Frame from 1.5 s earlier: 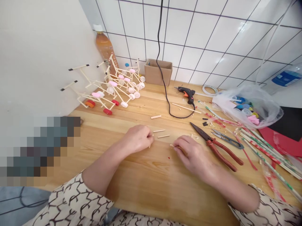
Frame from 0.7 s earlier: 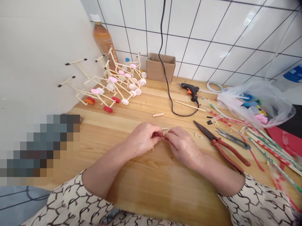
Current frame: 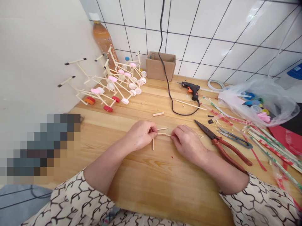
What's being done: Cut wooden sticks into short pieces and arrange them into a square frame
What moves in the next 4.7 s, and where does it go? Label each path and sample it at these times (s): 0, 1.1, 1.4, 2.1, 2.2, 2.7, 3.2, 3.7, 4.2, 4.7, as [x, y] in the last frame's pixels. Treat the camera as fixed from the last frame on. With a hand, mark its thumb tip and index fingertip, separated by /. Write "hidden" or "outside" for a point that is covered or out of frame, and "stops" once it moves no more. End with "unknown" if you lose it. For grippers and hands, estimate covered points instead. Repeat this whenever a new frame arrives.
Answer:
left hand: [156, 134]/[157, 136] [154, 134]/[156, 137] [155, 134]/[156, 137] [153, 134]/[152, 138] [152, 140]/[149, 144] [152, 142]/[145, 148] [153, 140]/[148, 147] [154, 140]/[149, 146] [152, 140]/[149, 145] [151, 144]/[150, 146]
right hand: [174, 136]/[173, 139] [172, 139]/[172, 142] [172, 136]/[171, 139] [171, 138]/[170, 141] [170, 138]/[170, 142] [170, 138]/[171, 143] [170, 138]/[171, 143] [172, 132]/[169, 134] [169, 127]/[166, 129] [175, 133]/[172, 136]

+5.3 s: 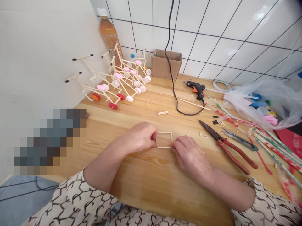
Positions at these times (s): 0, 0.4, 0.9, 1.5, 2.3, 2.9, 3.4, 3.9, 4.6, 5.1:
left hand: [155, 145]/[154, 144] [155, 142]/[155, 140] [155, 139]/[156, 138] [156, 137]/[158, 135] [156, 143]/[157, 136] stops
right hand: [176, 148]/[173, 151] [176, 148]/[173, 151] [176, 145]/[173, 147] [175, 140]/[175, 142] [175, 140]/[175, 142] [173, 141]/[175, 143] [179, 143]/[179, 144] [176, 147]/[176, 148] [174, 141]/[176, 145] [174, 141]/[176, 145]

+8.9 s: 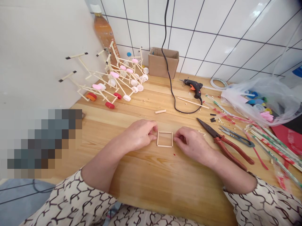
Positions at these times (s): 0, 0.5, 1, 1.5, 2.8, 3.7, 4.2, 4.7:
right hand: [178, 138]/[177, 142] [176, 139]/[175, 142] [177, 139]/[175, 142] [175, 140]/[176, 142] [169, 147]/[169, 152] [170, 143]/[167, 146] stops

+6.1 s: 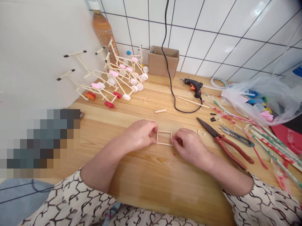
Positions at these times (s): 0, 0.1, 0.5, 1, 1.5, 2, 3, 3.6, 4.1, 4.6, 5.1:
short wooden stick: [164, 144] [164, 144] [164, 144] [164, 144] [164, 144] [164, 144] [164, 144] [166, 144] [168, 133] [170, 130] [171, 134]
short wooden stick: [164, 132] [164, 132] [164, 132] [164, 132] [164, 132] [164, 132] [164, 132] [173, 126] [182, 121] [177, 132] [173, 135]
left hand: [155, 141]/[156, 136] [155, 141]/[156, 136] [155, 141]/[156, 136] [155, 141]/[156, 136] [156, 134]/[155, 134] [155, 126]/[155, 126] [159, 127]/[157, 127] [163, 146]/[162, 146] [166, 134]/[166, 136] [173, 132]/[171, 133] [175, 135]/[172, 135]
right hand: [174, 139]/[175, 144] [174, 139]/[175, 144] [173, 138]/[175, 143] [174, 138]/[175, 143] [179, 133]/[179, 139] [179, 129]/[180, 136] [177, 128]/[175, 131] [168, 133]/[166, 135] [183, 123]/[181, 127] [176, 132]/[175, 135] [172, 135]/[173, 138]

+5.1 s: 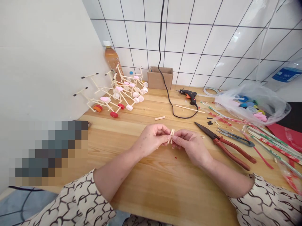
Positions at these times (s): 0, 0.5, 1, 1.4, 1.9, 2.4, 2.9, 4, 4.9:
short wooden stick: [170, 136] [170, 138] [171, 138] [170, 138] [170, 140] [168, 138] [168, 148] [165, 149] [165, 149]
short wooden stick: [172, 136] [172, 137] [172, 138] [172, 138] [172, 140] [178, 147] [184, 153] [185, 156] [185, 156]
left hand: [174, 137]/[171, 137] [173, 138]/[172, 139] [173, 139]/[173, 139] [172, 139]/[173, 139] [171, 139]/[173, 140] [166, 141]/[167, 142] [165, 148]/[167, 151] [159, 141]/[154, 146] [155, 143]/[159, 147]
right hand: [171, 136]/[172, 140] [170, 137]/[173, 141] [170, 137]/[172, 142] [170, 138]/[173, 142] [170, 139]/[172, 143] [180, 141]/[180, 144] [191, 155]/[189, 159] [184, 146]/[183, 149] [178, 141]/[174, 146]

